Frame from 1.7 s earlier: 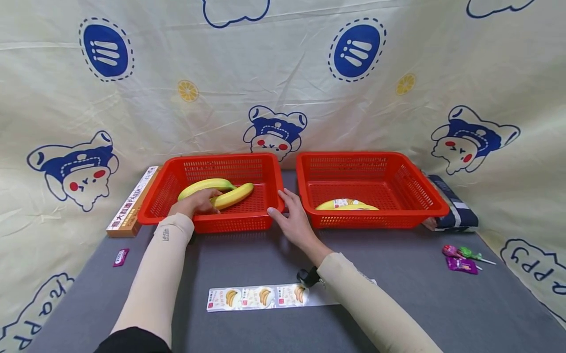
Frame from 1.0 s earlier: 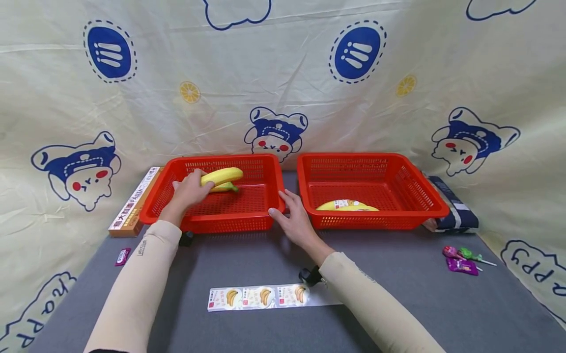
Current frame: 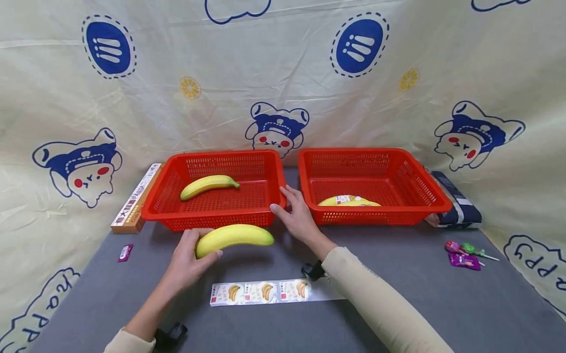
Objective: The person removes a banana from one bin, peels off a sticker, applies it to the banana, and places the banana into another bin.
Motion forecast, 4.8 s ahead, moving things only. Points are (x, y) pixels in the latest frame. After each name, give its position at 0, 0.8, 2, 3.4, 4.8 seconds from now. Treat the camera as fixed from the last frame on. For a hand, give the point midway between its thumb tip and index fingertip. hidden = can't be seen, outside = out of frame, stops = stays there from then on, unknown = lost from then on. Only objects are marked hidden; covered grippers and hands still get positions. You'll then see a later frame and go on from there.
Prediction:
yellow banana: (234, 235) (286, 251) (291, 249) (296, 248) (296, 248)
white banana-print sticker: (294, 290) (294, 290) (294, 290) (294, 293) (297, 265)
left hand: (229, 241) (276, 252) (286, 267) (284, 291) (301, 262)
right hand: (286, 196) (286, 196) (306, 250) (309, 286) (316, 264)

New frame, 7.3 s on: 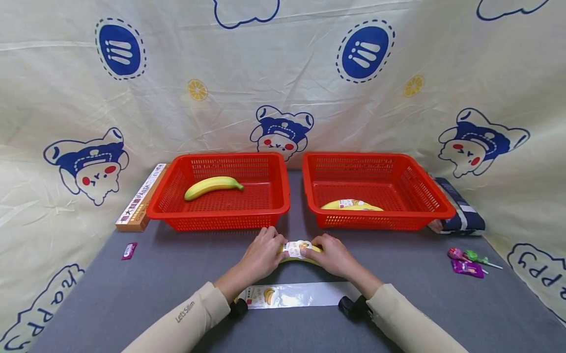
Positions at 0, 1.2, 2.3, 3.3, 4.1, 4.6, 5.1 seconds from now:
yellow banana: (298, 251) (299, 250) (299, 252) (361, 185) (360, 197) stops
white banana-print sticker: (297, 249) (298, 248) (297, 250) (356, 183) (358, 196) stops
left hand: (297, 248) (303, 249) (287, 254) (343, 190) (351, 192) (283, 154) (216, 153)
right hand: (315, 249) (313, 251) (375, 217) (383, 215) (383, 215) (326, 224) (291, 200)

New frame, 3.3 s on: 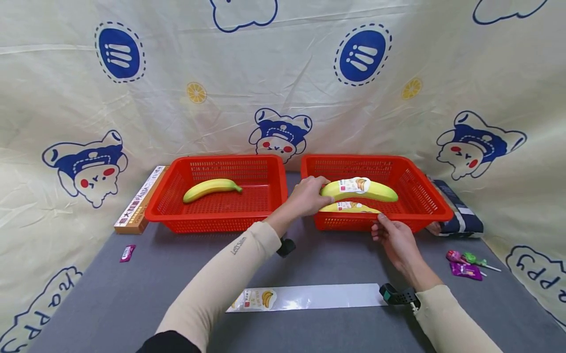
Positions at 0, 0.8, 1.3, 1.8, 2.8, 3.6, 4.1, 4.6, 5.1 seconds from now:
yellow banana: (359, 187) (358, 199) stops
yellow banana with green stem: (211, 186) (211, 186) (211, 186) (211, 186) (213, 178) (222, 178) (235, 148) (250, 178) (279, 232)
white banana-print sticker: (354, 185) (356, 198) stops
left hand: (341, 192) (349, 194) (282, 156) (215, 155) (209, 182) (219, 186) (228, 161) (242, 194) (270, 243)
right hand: (381, 217) (381, 217) (325, 226) (289, 202) (287, 213) (287, 212) (287, 205) (290, 206) (321, 257)

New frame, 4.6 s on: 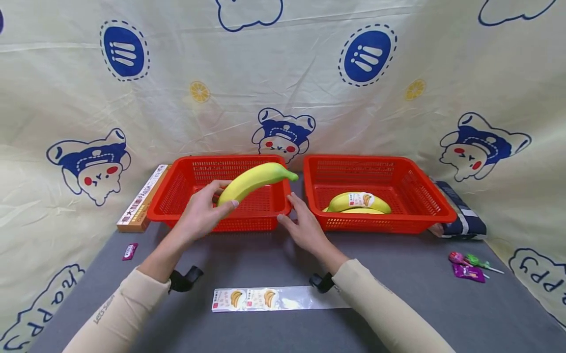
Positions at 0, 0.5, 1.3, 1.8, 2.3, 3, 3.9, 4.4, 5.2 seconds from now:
yellow banana with green stem: (255, 177) (283, 232) (298, 252) stops
white banana-print sticker: (263, 298) (263, 298) (263, 298) (263, 298) (261, 298) (260, 299) (303, 269) (303, 251) (300, 249)
left hand: (246, 194) (273, 243) (285, 263) (256, 294) (255, 296) (254, 296) (306, 265) (302, 249) (295, 248)
right hand: (293, 206) (325, 257) (310, 283) (279, 294) (277, 295) (280, 293) (320, 268) (322, 250) (317, 247)

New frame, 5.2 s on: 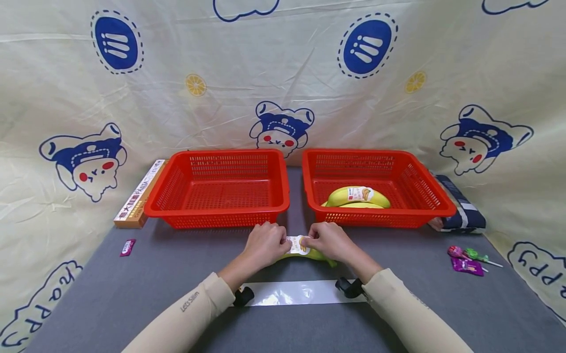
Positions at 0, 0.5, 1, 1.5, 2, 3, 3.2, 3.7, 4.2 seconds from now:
left hand: (293, 243) (301, 239) (299, 247) (299, 249) (299, 250) (301, 248) (298, 250) (292, 250) (279, 252)

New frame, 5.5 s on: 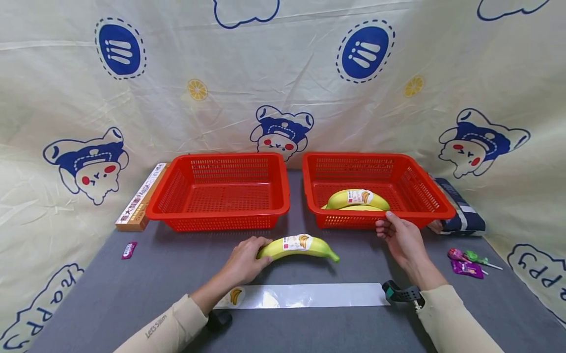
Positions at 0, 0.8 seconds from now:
yellow banana with green stem: (298, 245) (373, 184)
white banana-print sticker: (297, 242) (371, 183)
left hand: (283, 248) (352, 191)

